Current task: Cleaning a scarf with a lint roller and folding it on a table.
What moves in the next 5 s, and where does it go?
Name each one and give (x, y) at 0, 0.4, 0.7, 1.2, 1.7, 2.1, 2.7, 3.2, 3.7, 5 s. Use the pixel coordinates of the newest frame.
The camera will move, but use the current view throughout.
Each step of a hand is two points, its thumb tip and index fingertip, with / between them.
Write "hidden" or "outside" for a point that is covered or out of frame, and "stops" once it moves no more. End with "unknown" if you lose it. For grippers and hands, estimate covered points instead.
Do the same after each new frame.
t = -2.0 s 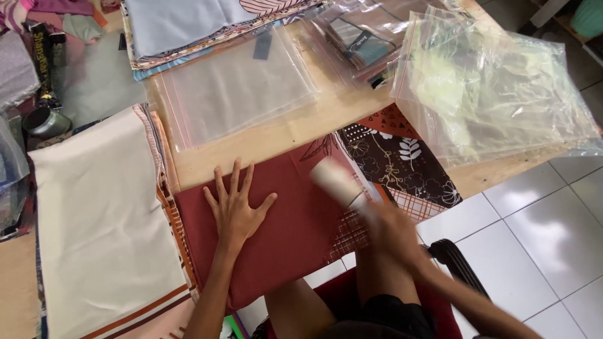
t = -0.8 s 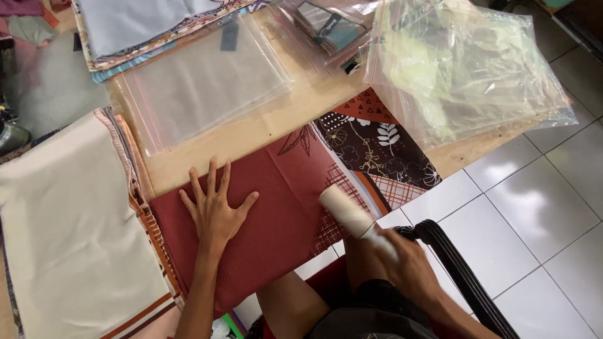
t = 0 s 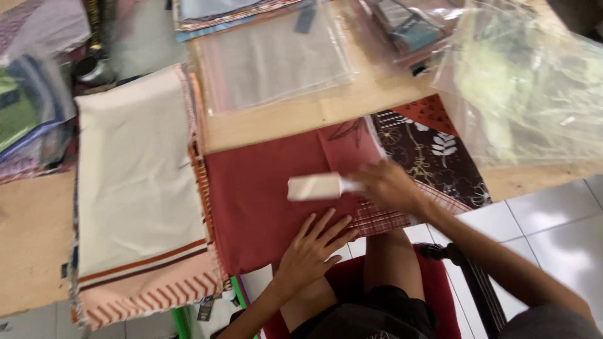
white lint roller: (322, 186) (298, 141) (250, 191) (232, 189) (242, 195) (274, 241) (390, 206) (478, 190) (465, 189) (367, 139)
left hand: (343, 255)/(356, 229) (329, 256)/(329, 226) (290, 258)/(279, 227) (277, 254)/(259, 227) (215, 246)/(198, 217) (242, 217)/(233, 194) (273, 218)/(249, 190) (274, 219)/(251, 191) (273, 219)/(251, 191) (284, 147)/(271, 125)
right hand: (352, 190)/(345, 175) (331, 150)/(323, 136) (279, 188)/(272, 173) (261, 184)/(253, 174) (266, 230)/(264, 213) (287, 284)/(280, 285) (377, 258)/(378, 251) (485, 228)/(469, 230) (474, 229)/(458, 223) (381, 171)/(378, 170)

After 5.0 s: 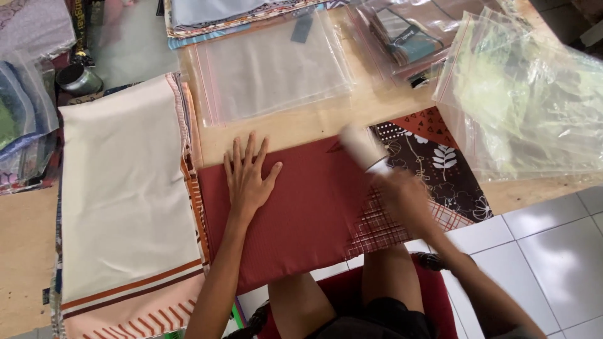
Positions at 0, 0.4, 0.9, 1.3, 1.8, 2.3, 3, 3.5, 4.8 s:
white lint roller: (367, 153) (374, 158) (437, 129) (404, 165) (382, 196) (374, 224) (418, 215) (395, 234) (383, 165)
left hand: (282, 162)/(268, 138) (282, 162)/(269, 138) (283, 162)/(269, 138) (283, 163)/(269, 138) (281, 164)/(268, 136) (280, 164)/(267, 136) (280, 166)/(268, 137) (281, 165)/(269, 137) (270, 163)/(256, 149)
right hand: (381, 185)/(378, 184) (389, 195)/(385, 193) (439, 166)/(431, 165) (412, 203)/(408, 202) (402, 245)/(388, 224) (402, 270)/(387, 259) (432, 265)/(426, 254) (422, 276)/(402, 265) (399, 210)/(406, 195)

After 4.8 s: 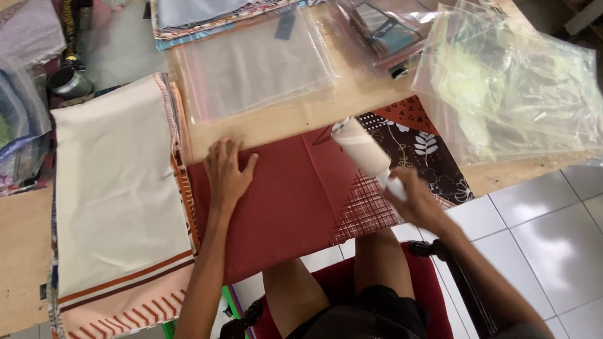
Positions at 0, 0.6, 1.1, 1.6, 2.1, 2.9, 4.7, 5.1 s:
white lint roller: (366, 153) (351, 87) (341, 60) (443, 143) (493, 208) (503, 206) (442, 175) (352, 205)
left hand: (257, 156)/(243, 143) (228, 144)/(223, 158) (216, 126)/(211, 141) (258, 255)/(254, 256) (238, 300)/(226, 291) (218, 305)/(224, 305) (267, 223)/(234, 196) (266, 223)/(234, 195)
right hand: (382, 195)/(388, 180) (377, 100)/(380, 99) (371, 80)/(370, 70) (432, 151)/(440, 151) (483, 206)/(482, 192) (476, 206)/(475, 207) (449, 228)/(432, 215) (379, 253)/(381, 259)

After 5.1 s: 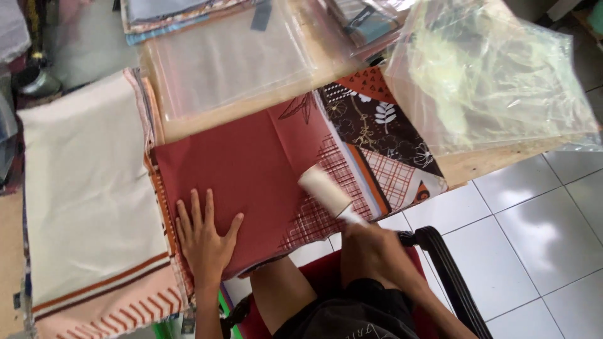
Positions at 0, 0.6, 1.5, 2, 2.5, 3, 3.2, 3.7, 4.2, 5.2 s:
white lint roller: (331, 196) (307, 171) (369, 108) (337, 106) (322, 121) (342, 121) (335, 119) (345, 123) (323, 127) (324, 185)
left hand: (241, 218)/(207, 190) (276, 141)/(254, 111) (265, 136)/(249, 113) (264, 135)/(248, 113) (259, 137)/(245, 116) (250, 143)/(241, 125) (250, 146)/(242, 129) (261, 147)/(245, 124) (263, 147)/(246, 127) (273, 197)/(254, 166)
right hand: (359, 242)/(361, 249) (340, 207)/(329, 204) (372, 151)/(367, 150) (348, 145)/(345, 143) (341, 158)/(333, 157) (363, 161)/(353, 150) (362, 161)/(348, 150) (366, 165)/(355, 154) (353, 157)/(346, 159) (356, 227)/(345, 216)

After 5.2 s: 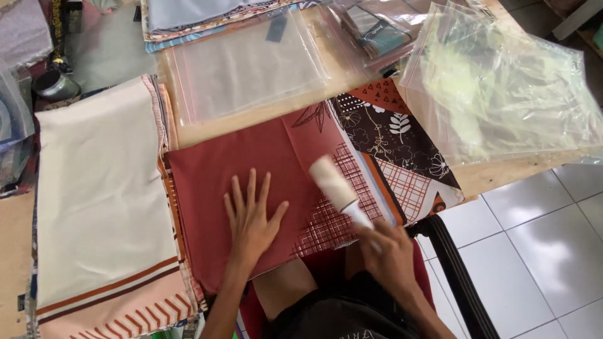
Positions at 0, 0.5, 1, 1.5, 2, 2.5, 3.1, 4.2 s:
white lint roller: (338, 190) (370, 191) (361, 189) (363, 185) (365, 186) (350, 198) (338, 167) (238, 161)
left hand: (286, 201)/(268, 169) (275, 212)/(254, 183) (274, 213)/(254, 184) (274, 214)/(252, 182) (274, 214)/(253, 181) (276, 214)/(253, 181) (308, 248)/(303, 216) (318, 266)/(313, 230)
right hand: (371, 234)/(358, 222) (381, 239)/(376, 233) (393, 237)/(387, 229) (395, 235)/(379, 222) (389, 228)/(381, 220) (379, 240)/(368, 234) (369, 205)/(367, 182) (273, 167)/(265, 158)

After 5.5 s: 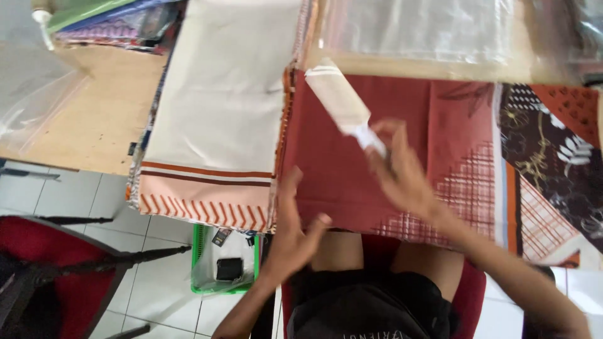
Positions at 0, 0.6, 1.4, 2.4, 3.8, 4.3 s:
white lint roller: (344, 105) (446, 197) (546, 209) (424, 207) (491, 202) (454, 198)
left hand: (326, 215)/(300, 173) (347, 183)/(340, 150) (348, 185)/(344, 152) stops
right hand: (368, 157)/(367, 138) (440, 248)/(421, 247) (519, 259)/(501, 250) (439, 260)/(425, 257) (494, 258)/(479, 247) (466, 256)/(448, 245)

